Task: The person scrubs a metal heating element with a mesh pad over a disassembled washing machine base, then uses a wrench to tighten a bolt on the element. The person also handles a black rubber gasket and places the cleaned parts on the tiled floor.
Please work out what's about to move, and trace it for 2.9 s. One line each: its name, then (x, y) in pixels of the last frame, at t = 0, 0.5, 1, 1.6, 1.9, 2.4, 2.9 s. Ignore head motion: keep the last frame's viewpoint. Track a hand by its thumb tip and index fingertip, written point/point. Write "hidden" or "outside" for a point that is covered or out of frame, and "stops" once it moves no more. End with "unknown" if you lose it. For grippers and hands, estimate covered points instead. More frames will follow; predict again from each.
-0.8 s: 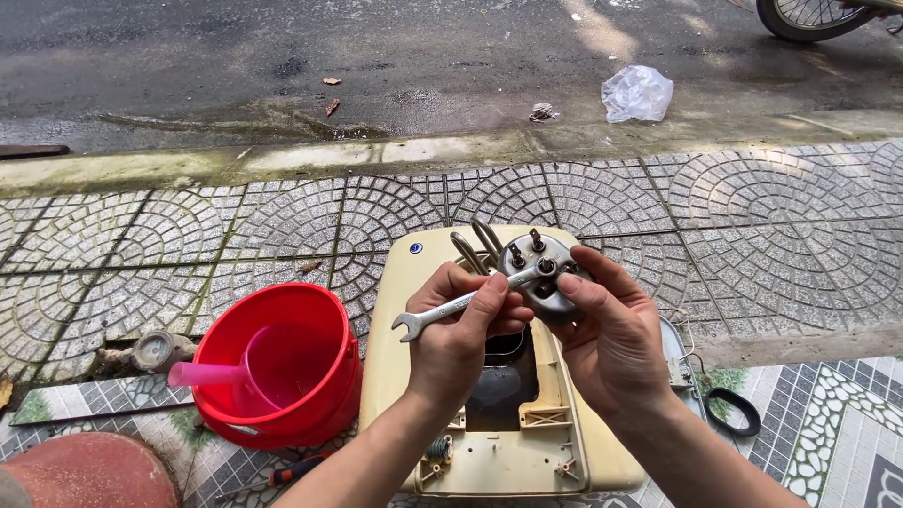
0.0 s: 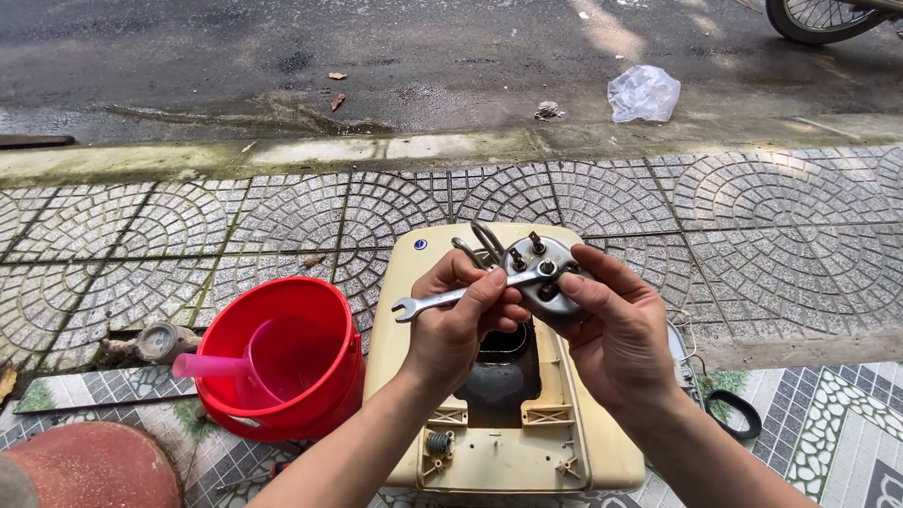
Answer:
silver wrench: (464, 294) (455, 266) (462, 292) (473, 333) (465, 342) (453, 308) (455, 303)
metal heating element with round flange: (531, 264) (532, 272) (538, 281) (519, 271) (518, 279) stops
left hand: (496, 270)/(485, 286) (494, 255)/(480, 266) (509, 271)/(497, 285) (509, 308)/(496, 313) (501, 306)/(493, 321) (491, 293)/(472, 301) (497, 293)/(478, 294)
right hand: (571, 279)/(580, 247) (569, 280)/(569, 251) (565, 283)/(574, 251) (557, 287)/(559, 263) (560, 290)/(559, 268) (559, 303)/(556, 264) (562, 306)/(556, 263)

